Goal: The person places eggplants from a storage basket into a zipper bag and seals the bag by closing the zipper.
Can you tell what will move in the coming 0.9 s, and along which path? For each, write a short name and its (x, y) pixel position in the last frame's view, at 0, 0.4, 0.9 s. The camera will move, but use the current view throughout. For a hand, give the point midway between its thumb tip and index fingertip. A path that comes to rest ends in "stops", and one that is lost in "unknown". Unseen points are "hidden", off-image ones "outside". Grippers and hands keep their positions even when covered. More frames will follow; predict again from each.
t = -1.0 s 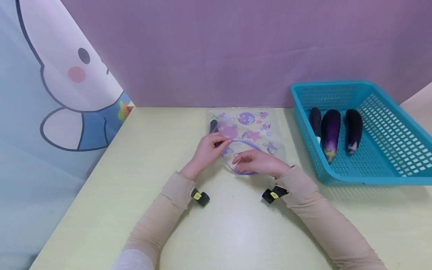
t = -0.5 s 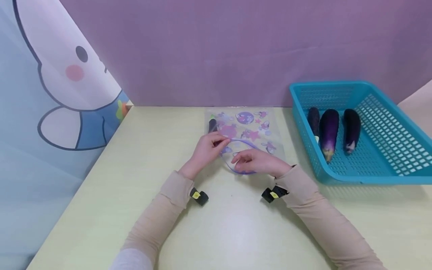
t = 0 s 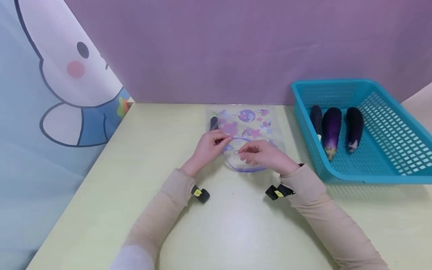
right hand: (239, 156) (244, 150) (259, 140)

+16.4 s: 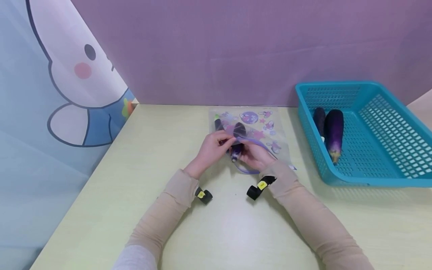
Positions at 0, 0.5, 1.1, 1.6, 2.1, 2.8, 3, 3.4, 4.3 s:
dark purple eggplant with pale stem: (238, 141) (237, 139) (236, 134) (235, 131) (232, 128) (230, 123) stops
right hand: (236, 139) (235, 137) (233, 132) (230, 131) stops

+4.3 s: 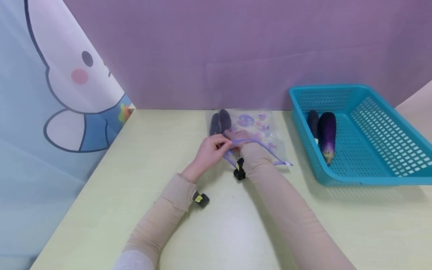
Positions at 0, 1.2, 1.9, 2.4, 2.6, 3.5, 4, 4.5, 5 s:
right hand: (227, 137) (229, 148) (231, 152) (237, 159) (239, 160) (244, 162) (248, 158) (256, 152) (267, 144)

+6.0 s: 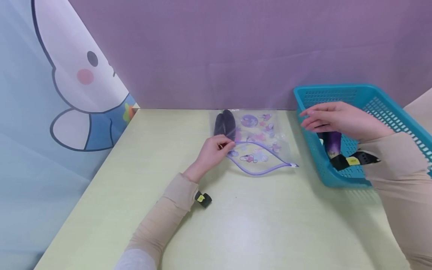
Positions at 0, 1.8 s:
right hand: (304, 114) (323, 111)

